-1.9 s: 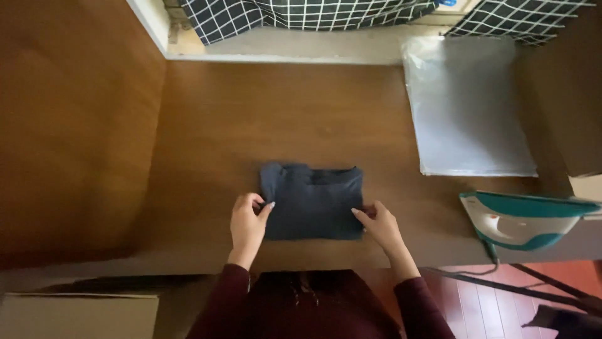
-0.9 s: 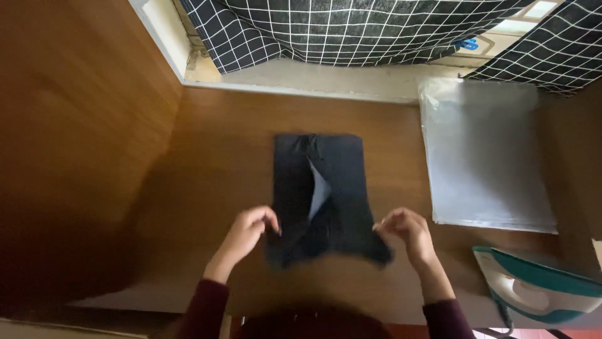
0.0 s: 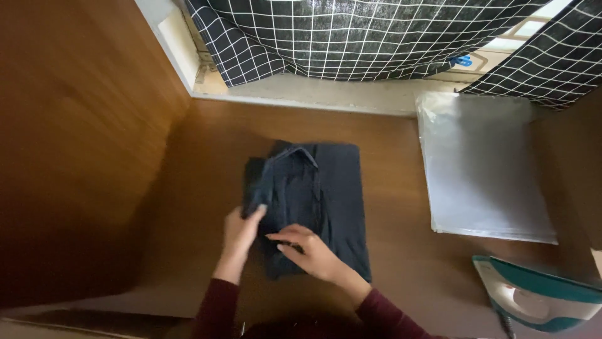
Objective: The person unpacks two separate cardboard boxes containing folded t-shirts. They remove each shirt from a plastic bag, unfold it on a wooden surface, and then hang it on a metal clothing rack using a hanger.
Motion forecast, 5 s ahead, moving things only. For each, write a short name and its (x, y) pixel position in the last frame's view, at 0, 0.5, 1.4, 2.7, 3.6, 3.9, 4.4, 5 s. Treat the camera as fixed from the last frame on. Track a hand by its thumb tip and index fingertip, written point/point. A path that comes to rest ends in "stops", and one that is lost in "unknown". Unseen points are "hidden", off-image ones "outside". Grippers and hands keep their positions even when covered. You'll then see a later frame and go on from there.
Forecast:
black t-shirt with playing card print: (310, 209) (294, 211) (285, 213) (309, 213) (311, 183) (310, 190) (309, 203) (313, 226)
left hand: (262, 208)/(259, 210) (279, 222)/(276, 208) (248, 219)/(242, 201) (251, 222)/(240, 201) (231, 169)/(237, 151) (284, 263)/(283, 240) (247, 260)/(265, 263) (256, 284)/(271, 279)
right hand: (281, 245)/(270, 233) (307, 240)/(320, 211) (296, 245)/(302, 234) (416, 237)/(426, 232) (403, 182)/(405, 157) (345, 269)/(342, 247) (367, 271)/(347, 257) (378, 293)/(374, 260)

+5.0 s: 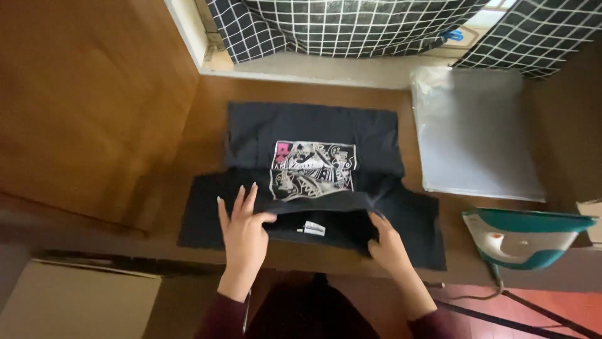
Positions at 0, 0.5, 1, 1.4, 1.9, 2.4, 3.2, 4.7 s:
black t-shirt with playing card print: (311, 179) (313, 252) outside outside outside outside outside outside
left hand: (258, 225)/(272, 221) (227, 308)/(247, 274) outside outside outside outside outside outside
right hand: (372, 243)/(368, 214) outside/(363, 318) outside outside outside unknown

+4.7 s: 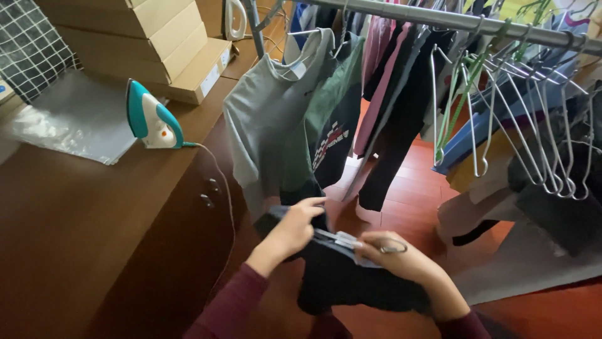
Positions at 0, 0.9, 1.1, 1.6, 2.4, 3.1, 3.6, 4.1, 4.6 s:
black t-shirt with playing card print: (348, 273) (393, 203) (389, 171) (373, 144) (380, 148) hidden hidden hidden hidden
white wire hanger: (342, 240) (402, 147) (398, 108) (408, 55) (411, 48) hidden hidden hidden hidden
left hand: (301, 223)/(324, 211) (333, 150)/(317, 122) (351, 134)/(343, 110) (356, 103)/(355, 84) (307, 114)/(303, 96) outside outside outside outside
right hand: (357, 245)/(359, 259) (412, 163)/(407, 152) (404, 116)/(398, 100) (408, 49)/(407, 37) (383, 80)/(402, 47) (223, 226)/(205, 221) outside outside outside

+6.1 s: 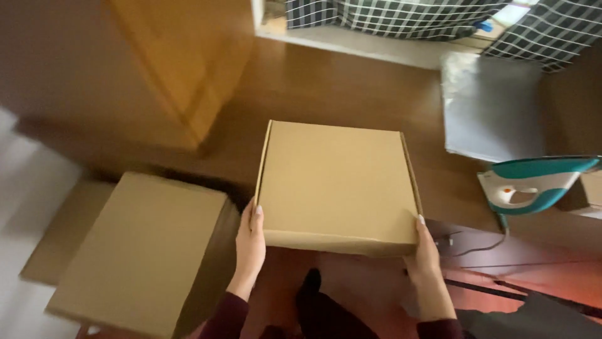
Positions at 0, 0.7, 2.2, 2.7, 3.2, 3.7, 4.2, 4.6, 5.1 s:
flat brown cardboard box: (337, 186) (360, 108) (378, 59) (377, 55) (378, 46) (376, 44) (363, 65) (362, 66) (352, 75)
black lettered t-shirt in clear plastic bag: hidden hidden hidden hidden (365, 68) (365, 68) (352, 93) (370, 73) (492, 20)
left hand: (258, 210)/(254, 199) (303, 122)/(289, 116) (307, 63)/(305, 52) (311, 44)/(315, 55) (307, 1)/outside (343, 16)/(319, 11) (304, 103)/(294, 96) (301, 100)/(292, 106) (291, 109)/(279, 109)
right hand: (415, 224)/(417, 218) (420, 149)/(424, 142) (475, 117)/(474, 101) (458, 89)/(443, 94) (492, 60)/(495, 46) (421, 44)/(434, 38) (381, 108)/(398, 117) (383, 101)/(383, 113) (484, 113)/(469, 113)

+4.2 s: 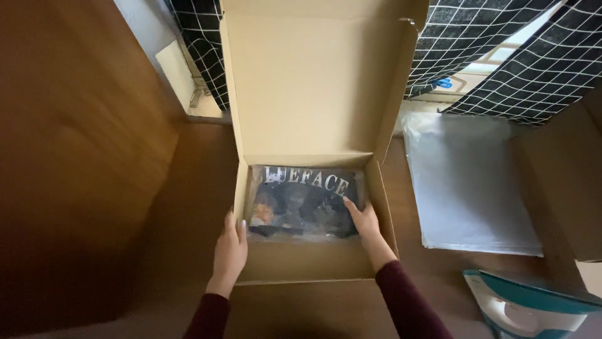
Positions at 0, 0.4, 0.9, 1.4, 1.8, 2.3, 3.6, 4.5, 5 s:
flat brown cardboard box: (312, 162) (312, 162) (302, 169) (291, 168) (296, 169) (298, 165) (286, 191) (288, 208) (283, 206)
black lettered t-shirt in clear plastic bag: (303, 203) (315, 220) (468, 176) (414, 215) (414, 232) stops
left hand: (245, 224)/(233, 211) (242, 220)/(234, 219) (231, 229)/(219, 224) (220, 234)/(209, 227) (222, 240)/(217, 228) (223, 228)/(216, 220) (230, 263)/(232, 250) (139, 200)/(155, 180) (149, 207)/(147, 183)
right hand: (344, 201)/(365, 200) (341, 216)/(345, 218) (464, 218)/(446, 214) (425, 240)/(457, 254) (364, 133)/(394, 117) (368, 134)/(372, 138) (373, 233)/(365, 224) (418, 195)/(404, 171) (409, 200)/(396, 173)

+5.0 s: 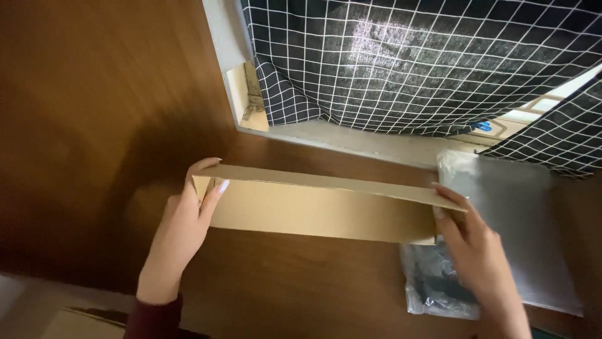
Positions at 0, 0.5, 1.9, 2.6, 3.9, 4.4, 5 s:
flat brown cardboard box: (325, 205) (332, 206) (320, 254) (318, 276) hidden outside outside
left hand: (219, 184)/(218, 165) (219, 182)/(232, 179) (233, 248)/(230, 236) (241, 285)/(236, 300) unknown
right hand: (444, 215)/(433, 190) (459, 197)/(439, 193) (399, 312)/(415, 302) outside/(375, 338) outside outside outside

